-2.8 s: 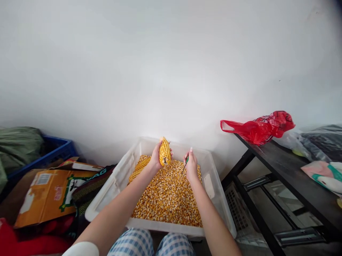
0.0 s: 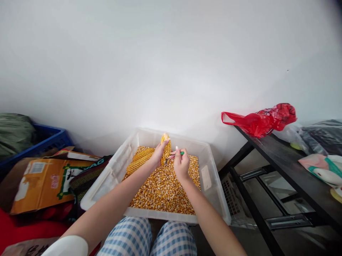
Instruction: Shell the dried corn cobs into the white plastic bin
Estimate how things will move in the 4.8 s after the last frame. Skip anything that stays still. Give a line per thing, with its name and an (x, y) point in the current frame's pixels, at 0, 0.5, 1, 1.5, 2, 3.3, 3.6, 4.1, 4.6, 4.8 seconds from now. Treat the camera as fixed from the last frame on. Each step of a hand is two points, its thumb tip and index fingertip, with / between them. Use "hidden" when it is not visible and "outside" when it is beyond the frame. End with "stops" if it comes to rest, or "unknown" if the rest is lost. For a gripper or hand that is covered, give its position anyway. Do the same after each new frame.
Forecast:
green-handled metal tool: (176, 154) (179, 149) (174, 153) (180, 148) (179, 147) (179, 149) stops
left hand: (168, 141)/(171, 145) (168, 139)/(169, 144) (171, 144)/(170, 145) (163, 138)/(167, 142) (166, 137)/(170, 144) (165, 137)/(169, 143) (167, 138)/(169, 142) (169, 140)/(170, 142) (174, 146)/(173, 141) (174, 144)/(174, 142)
right hand: (179, 149)/(178, 152) (186, 144)/(181, 148) (181, 145)/(176, 150) (188, 142)/(183, 146) (184, 144)/(181, 146) (186, 146)/(181, 149) (186, 145)/(182, 149) (184, 146)/(180, 149) stops

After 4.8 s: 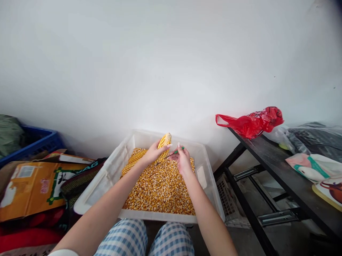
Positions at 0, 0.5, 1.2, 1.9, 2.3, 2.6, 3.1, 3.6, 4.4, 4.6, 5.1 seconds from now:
left hand: (169, 146)/(169, 144) (164, 141)/(165, 143) (164, 140)/(166, 144) (167, 142)/(167, 142) (165, 140)/(166, 143) (165, 140)/(165, 142) (165, 142)/(165, 141) (169, 146)/(169, 143) stops

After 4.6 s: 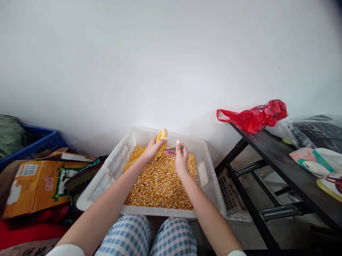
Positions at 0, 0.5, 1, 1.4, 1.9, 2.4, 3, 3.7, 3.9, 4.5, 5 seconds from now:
left hand: (166, 139)/(167, 140) (169, 140)/(169, 140) (166, 138)/(167, 141) (166, 140)/(166, 138) (172, 147)/(172, 143) (168, 141)/(169, 141) (169, 143)/(169, 141) (168, 140)/(169, 143) (167, 140)/(168, 142) (170, 145)/(169, 143) (172, 146)/(172, 145)
right hand: (179, 143)/(177, 147) (185, 141)/(181, 145) (185, 142)/(181, 145) (179, 145)/(176, 148) (182, 141)/(179, 146) (185, 141)/(181, 145) (180, 145)/(177, 147) (186, 143)/(181, 145) (180, 146)/(177, 147) (182, 143)/(179, 146) (187, 139)/(183, 145)

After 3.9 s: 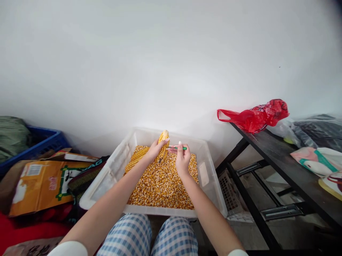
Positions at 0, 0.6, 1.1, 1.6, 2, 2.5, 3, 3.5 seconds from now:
left hand: (168, 140)/(169, 142) (171, 145)/(170, 143) (173, 146)/(172, 145) (168, 140)/(169, 144) stops
right hand: (181, 146)/(177, 147) (183, 143)/(180, 146) (187, 140)/(184, 145) (183, 144)/(179, 146) (184, 143)/(180, 146) (187, 141)/(183, 145) (187, 142)/(183, 144) (180, 145)/(177, 148)

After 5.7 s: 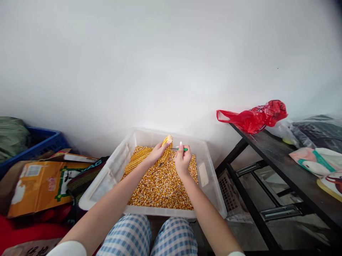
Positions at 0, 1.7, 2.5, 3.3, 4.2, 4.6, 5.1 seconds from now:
green-handled metal tool: (178, 149) (183, 146) (182, 147) (185, 146) (182, 147) (182, 148) (185, 147)
left hand: (170, 142)/(172, 146) (170, 143)/(171, 148) (175, 152)/(175, 149) (172, 145)/(175, 145) (171, 146)/(172, 146) (174, 153)/(175, 152) (172, 148)/(176, 145)
right hand: (182, 146)/(180, 151) (191, 142)/(186, 146) (187, 143)/(184, 148) (191, 142)/(186, 146) (186, 144)/(182, 148) (187, 141)/(184, 147) (190, 143)/(186, 148)

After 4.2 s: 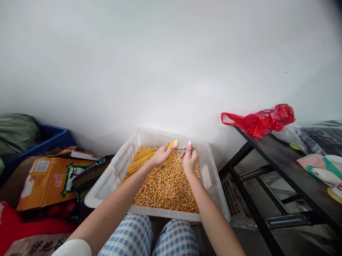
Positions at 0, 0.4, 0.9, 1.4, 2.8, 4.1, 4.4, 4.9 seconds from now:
left hand: (175, 147)/(176, 147) (178, 154)/(178, 153) (177, 149)/(180, 147) (177, 150)/(179, 146) (176, 147)/(179, 150) (177, 153)/(179, 152) (177, 150)/(179, 149) (171, 143)/(171, 144)

